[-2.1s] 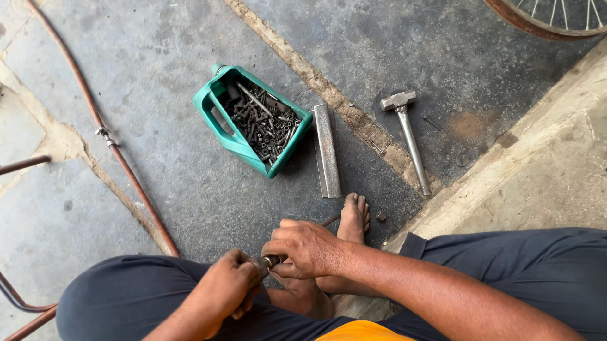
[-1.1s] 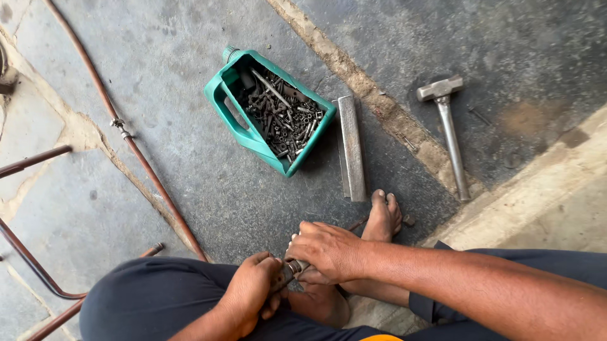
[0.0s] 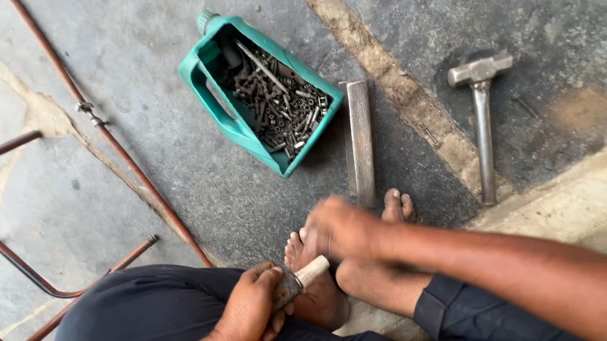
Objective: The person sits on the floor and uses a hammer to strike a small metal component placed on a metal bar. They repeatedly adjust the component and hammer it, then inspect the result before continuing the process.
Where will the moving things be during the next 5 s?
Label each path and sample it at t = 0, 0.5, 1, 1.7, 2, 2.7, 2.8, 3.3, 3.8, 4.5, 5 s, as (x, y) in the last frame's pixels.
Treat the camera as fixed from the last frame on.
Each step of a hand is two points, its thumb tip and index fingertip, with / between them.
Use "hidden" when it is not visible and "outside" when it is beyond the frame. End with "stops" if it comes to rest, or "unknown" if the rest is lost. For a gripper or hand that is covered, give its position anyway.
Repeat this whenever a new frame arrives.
metal clevis component with pale sleeve and long rod: (308, 273) (311, 270) (306, 275) (288, 287) (289, 285) (297, 276) (298, 270) (305, 271) (306, 253) (367, 182) (295, 240)
left hand: (276, 269)/(287, 282) (278, 265)/(292, 276) (278, 265)/(292, 276) (280, 265)/(294, 277) (282, 266)/(295, 275) (281, 264)/(295, 273) (283, 264)/(296, 269) (289, 261)/(297, 262) (273, 232)/(288, 235) (283, 192)/(256, 136) (247, 233)/(250, 237)
right hand: (312, 234)/(312, 223) (336, 244)/(336, 233) (317, 270)/(301, 252) (294, 304)/(294, 292) (301, 312)/(301, 303) (294, 290)/(294, 271) (296, 294)/(294, 270) (294, 298)/(290, 264) (289, 276)/(285, 245) (376, 158)/(347, 126) (293, 263)/(266, 225)

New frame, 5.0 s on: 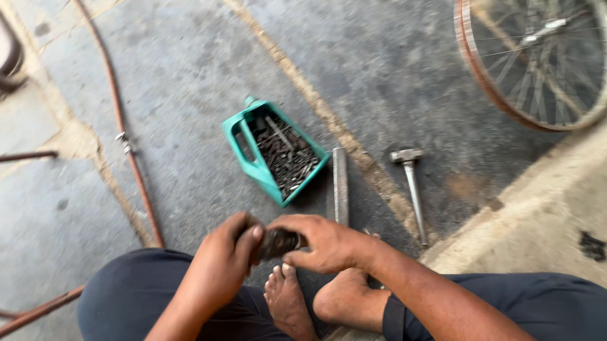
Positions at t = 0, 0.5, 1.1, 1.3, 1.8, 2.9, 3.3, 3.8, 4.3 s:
metal clevis component with pale sleeve and long rod: (292, 242) (274, 293) (270, 311) (268, 317) (265, 310) (266, 325) (257, 339) (260, 313) (298, 193)
left hand: (260, 229)/(257, 238) (265, 313)/(245, 290) (273, 338)/(254, 282) outside/(247, 290) (261, 332)/(243, 286) outside outside outside/(226, 337) (297, 212)/(289, 186)
right hand: (289, 259)/(270, 232) (274, 315)/(251, 298) (270, 333)/(260, 328) (268, 337)/(257, 327) (262, 333)/(246, 322) outside/(246, 340) outside (262, 330)/(245, 317) (305, 175)/(308, 169)

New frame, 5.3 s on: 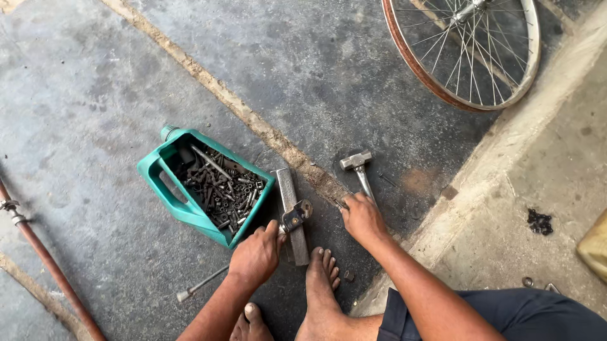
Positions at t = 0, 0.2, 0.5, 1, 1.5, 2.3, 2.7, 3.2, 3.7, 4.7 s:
metal clevis component with pale sleeve and long rod: (282, 230) (282, 229) (282, 223) (304, 227) (306, 230) (283, 235) (285, 231) (285, 230) (286, 229) (290, 226)
thin dark nail: hidden hidden (341, 198) (325, 224) (320, 236) (313, 222) (314, 199) stops
left hand: (283, 236)/(272, 234) (283, 235)/(272, 233) (293, 233)/(281, 227) (318, 243)/(314, 235) (313, 248)/(309, 239) (285, 242)/(278, 230) (288, 238)/(280, 230) (288, 240)/(279, 231) (288, 239)/(279, 233) (291, 232)/(281, 227)
right hand: (343, 211)/(346, 198) (344, 207)/(343, 194) (338, 211)/(338, 199) (326, 231)/(324, 227) (329, 228)/(332, 227) (320, 224)/(322, 222) (300, 222)/(302, 220) (300, 221)/(305, 210) (357, 197)/(363, 186) (305, 224)/(306, 217)

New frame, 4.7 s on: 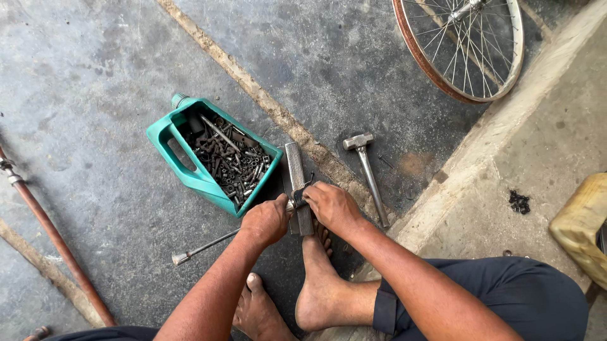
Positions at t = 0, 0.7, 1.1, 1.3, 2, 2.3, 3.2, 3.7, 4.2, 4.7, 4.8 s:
steel hammer: (369, 174) (369, 174) (367, 169) (366, 169) (334, 208) (340, 213) (326, 206) (330, 214) (331, 207) (326, 205) (324, 202)
right hand: (306, 202)/(307, 195) (306, 202)/(306, 197) (357, 172)/(371, 159) (362, 176)/(368, 168) (328, 213)/(337, 202) (329, 212)/(333, 203) (325, 210)/(333, 201) (327, 215)/(329, 201) (327, 213)/(331, 203) (323, 210)/(331, 203) (323, 209)/(332, 201)

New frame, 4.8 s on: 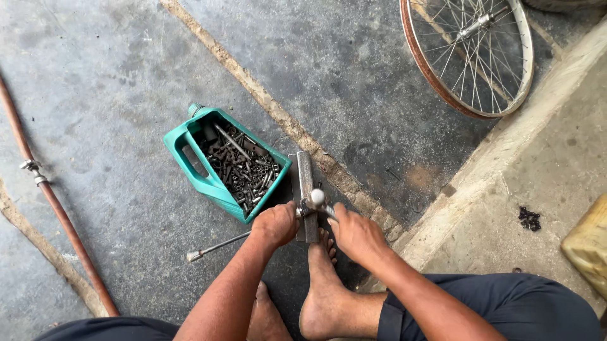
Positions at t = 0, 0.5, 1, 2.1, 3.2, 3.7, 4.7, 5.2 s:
metal clevis component with pale sleeve and long rod: (299, 212) (298, 212) (294, 210) (335, 240) (317, 255) (340, 229) (342, 213) (346, 212)
steel hammer: (332, 213) (333, 212) (368, 221) (396, 230) stops
left hand: (296, 220)/(288, 215) (295, 216)/(288, 213) (294, 219)/(290, 211) (306, 193)/(292, 200) (287, 225)/(268, 252) (314, 170)/(302, 198) (328, 148)/(315, 178) (339, 144)/(323, 165)
right hand: (330, 220)/(340, 212) (332, 219)/(341, 209) (356, 208)/(363, 193) (360, 257)/(362, 242) (345, 265)/(345, 254) (352, 246)/(349, 246) (346, 233)/(339, 240) (351, 232)/(343, 240)

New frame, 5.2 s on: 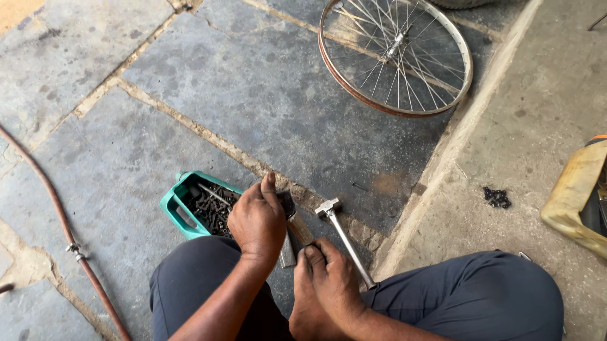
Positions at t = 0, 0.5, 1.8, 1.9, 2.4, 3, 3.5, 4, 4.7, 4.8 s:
metal clevis component with pale sleeve and long rod: (299, 230) (310, 225) (297, 223) (295, 224) (272, 226) (271, 228) (280, 221) (271, 229) stops
left hand: (270, 176)/(270, 195) (283, 172)/(287, 188) (275, 195)/(294, 212) (272, 198)/(291, 208) (238, 179)/(252, 186) (237, 177)/(249, 181) (241, 181)/(252, 183) (231, 167)/(246, 188) (243, 170)/(255, 191) (239, 168)/(255, 190)
right hand: (310, 247)/(310, 256) (314, 244)/(312, 255) (330, 225)/(337, 211) (335, 225)/(349, 215) (306, 240)/(320, 243) (304, 245)/(319, 249) (322, 235)/(332, 231) (308, 243)/(326, 247) (302, 258)/(306, 254) (304, 252)/(316, 261)

